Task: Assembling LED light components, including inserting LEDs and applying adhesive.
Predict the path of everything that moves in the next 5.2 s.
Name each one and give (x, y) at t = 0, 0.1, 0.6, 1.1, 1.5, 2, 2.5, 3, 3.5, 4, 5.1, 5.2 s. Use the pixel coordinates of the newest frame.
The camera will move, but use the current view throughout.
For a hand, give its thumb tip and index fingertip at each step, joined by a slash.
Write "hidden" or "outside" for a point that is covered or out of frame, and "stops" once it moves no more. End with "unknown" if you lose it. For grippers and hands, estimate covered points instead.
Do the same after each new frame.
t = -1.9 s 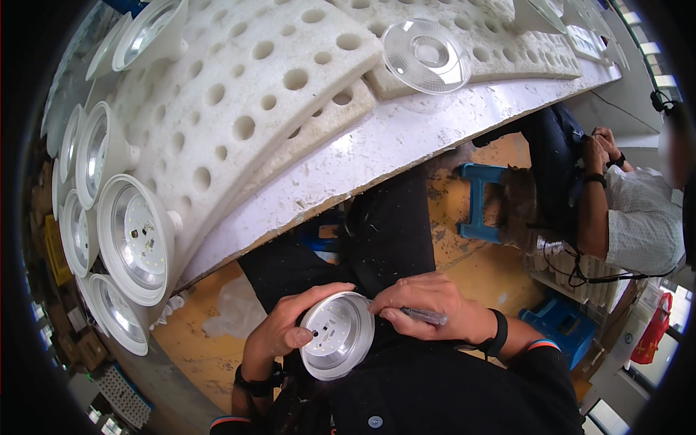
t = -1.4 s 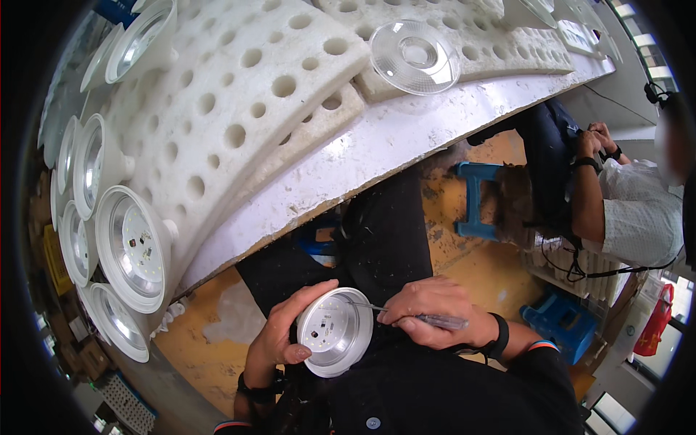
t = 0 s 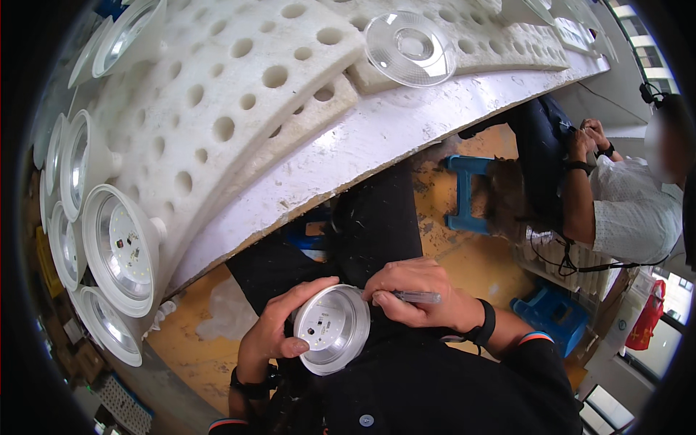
white LED lamp housing: (332, 328) (330, 327) (323, 332) (326, 331) (325, 328) (323, 324) (322, 300) (330, 320) (333, 318) (331, 314) (337, 312) (336, 309)
clear-handled screwdriver: (400, 296) (402, 293) (411, 297) (408, 310) (405, 310) (409, 308) (394, 290) (387, 287) (385, 289) (396, 286) (385, 273) (380, 295)
left hand: (308, 351)/(329, 280) (308, 356)/(322, 279) (313, 385)/(297, 285) (323, 384)/(309, 293) unknown
right hand: (375, 295)/(372, 294) (385, 295)/(385, 295) (390, 298)/(381, 299) (385, 306)/(374, 303) (378, 309)/(377, 304) (398, 307)/(400, 312) (382, 292)/(371, 297) (367, 284)/(356, 286) (355, 283)/(351, 284) (373, 282)/(364, 292) (360, 277)/(358, 275) (348, 295)/(349, 294)

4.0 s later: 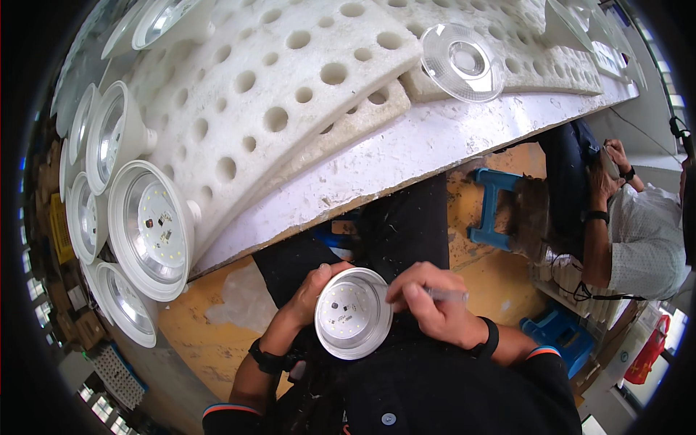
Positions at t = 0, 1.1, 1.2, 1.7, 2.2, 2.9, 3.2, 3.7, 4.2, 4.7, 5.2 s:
white LED lamp housing: (353, 313) (360, 312) (359, 309) (360, 301) (337, 302) (339, 310) (340, 313) (341, 299) (450, 121) (226, 56) (212, 42)
clear-handled screwdriver: (426, 293) (416, 278) (409, 299) (407, 358) (454, 294) (422, 347) (447, 292) (413, 271) (510, 114) (463, 159) (432, 186)
left hand: (322, 259)/(362, 276) (334, 262)/(365, 278) (337, 255)/(368, 276) (344, 244)/(368, 274) (320, 248)/(354, 270) (314, 255)/(347, 268) (309, 259)/(347, 272) (301, 247)/(343, 255) (350, 255)/(350, 240) (343, 277)/(344, 257) (299, 243)/(282, 220)
right hand: (405, 286)/(393, 295) (390, 280)/(388, 278) (378, 297)/(379, 295) (386, 356)/(390, 356) (439, 293)/(440, 294) (407, 352)/(406, 352) (428, 284)/(427, 283) (396, 276)/(393, 262) (478, 136)/(453, 110) (313, 42)/(316, 36) (342, 95)/(323, 54)

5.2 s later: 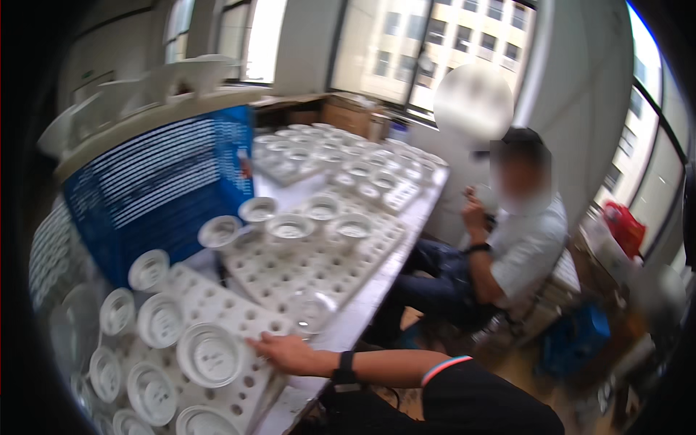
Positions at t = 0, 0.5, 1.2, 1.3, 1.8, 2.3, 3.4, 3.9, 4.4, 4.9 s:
clear-handled screwdriver: (353, 377) (354, 394) hidden hidden hidden (350, 379) hidden hidden hidden (368, 430)
white LED lamp housing: (289, 228) (289, 228) (289, 228) (289, 228) (289, 228) (289, 228) (296, 227) (320, 238) (346, 427) outside
left hand: outside (295, 415)/(285, 407) outside outside outside outside outside outside/(303, 433) (317, 427)/(322, 409) outside
right hand: (270, 355)/(248, 335) (361, 396)/(345, 384) (377, 387)/(359, 378) (368, 385)/(359, 373) (365, 359)/(365, 355) (347, 382)/(346, 372) (308, 230)/(308, 237) (334, 250)/(325, 246) (361, 420)/(343, 407) outside/(343, 421)

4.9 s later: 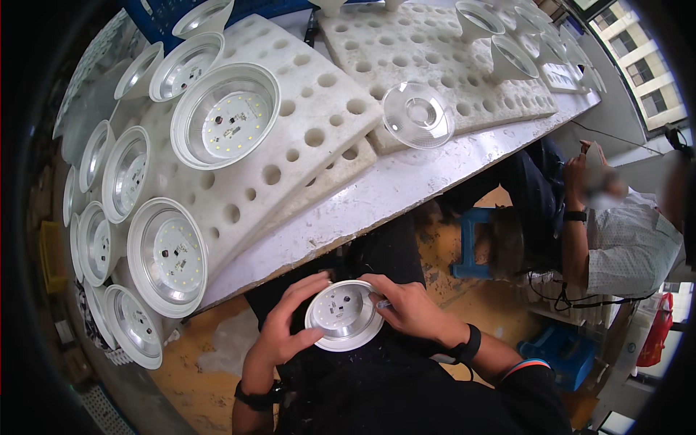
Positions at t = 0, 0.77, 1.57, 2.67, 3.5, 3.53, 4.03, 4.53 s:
clear-handled screwdriver: (382, 303) hidden (399, 289) (385, 291) (383, 308) (382, 306) (382, 306) (370, 291)
white LED lamp housing: (345, 315) (358, 312) (342, 344) (340, 308) (350, 322) (350, 322) (352, 323) (353, 330)
right hand: (375, 307)/(363, 276) (377, 286)/(369, 263) (379, 292)/(369, 291) (371, 297)/(365, 289) (374, 316)/(372, 321) (373, 315)/(373, 321) (374, 318)/(368, 313) (353, 304)/(358, 305)

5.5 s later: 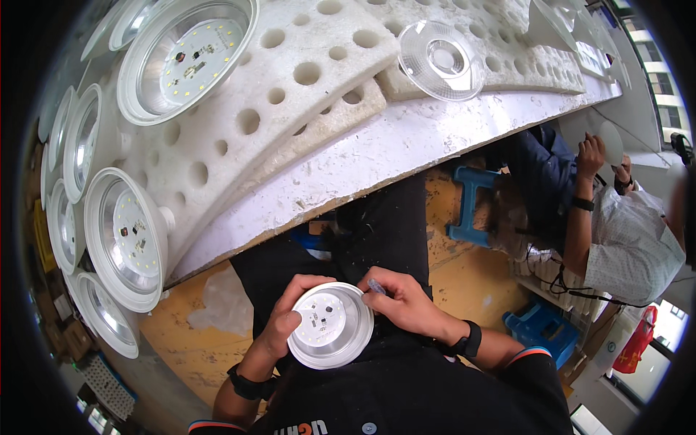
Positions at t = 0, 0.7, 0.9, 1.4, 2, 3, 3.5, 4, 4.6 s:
clear-handled screwdriver: (375, 286) (371, 289) (371, 283) (369, 277) (389, 274) (365, 258) (378, 242) hidden hidden
white LED lamp housing: (331, 325) (338, 340) (341, 336) (345, 337) (344, 321) (339, 316) (340, 285) (342, 291) (329, 266)
left hand: (295, 311)/(327, 279) (325, 306)/(349, 291) (329, 288)/(356, 292) (305, 298)/(354, 296) (298, 315)/(343, 271) (305, 269)/(350, 271) (324, 286)/(338, 239) (293, 283)/(303, 247) unknown
right hand: (363, 296)/(360, 294) (357, 301)/(349, 296) (353, 299)/(354, 298) (352, 294)/(352, 293) (368, 288)/(371, 288) (342, 273)/(345, 269) (356, 249)/(362, 248) (359, 271)/(358, 259) (337, 247)/(337, 238)

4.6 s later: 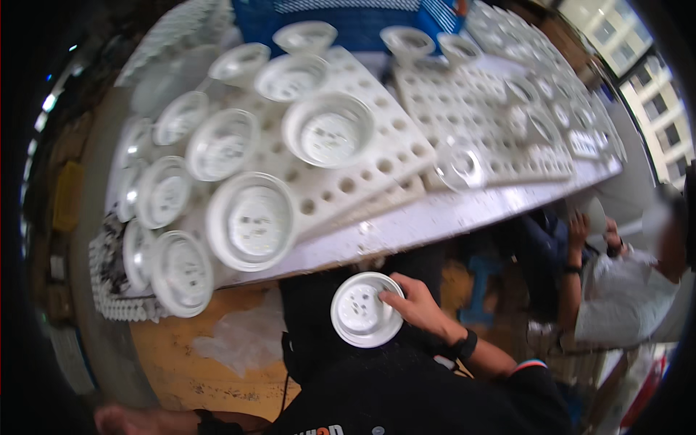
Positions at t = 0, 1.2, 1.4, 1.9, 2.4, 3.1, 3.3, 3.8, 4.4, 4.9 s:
clear-handled screwdriver: hidden hidden hidden hidden (391, 326) (375, 317) (372, 311) (377, 317) hidden hidden
white LED lamp housing: (368, 310) (359, 320) (356, 324) (351, 330) (350, 346) (346, 340) (347, 336) (350, 340) (348, 348) (347, 347)
right hand: (377, 295)/(377, 291) (394, 254)/(390, 277) (416, 270)/(412, 287) (418, 323)/(417, 329) (396, 335)/(389, 319) (368, 323)/(364, 314) (370, 321)/(365, 312) (389, 328)/(375, 310) (393, 334)/(375, 315) (391, 333)/(371, 315)

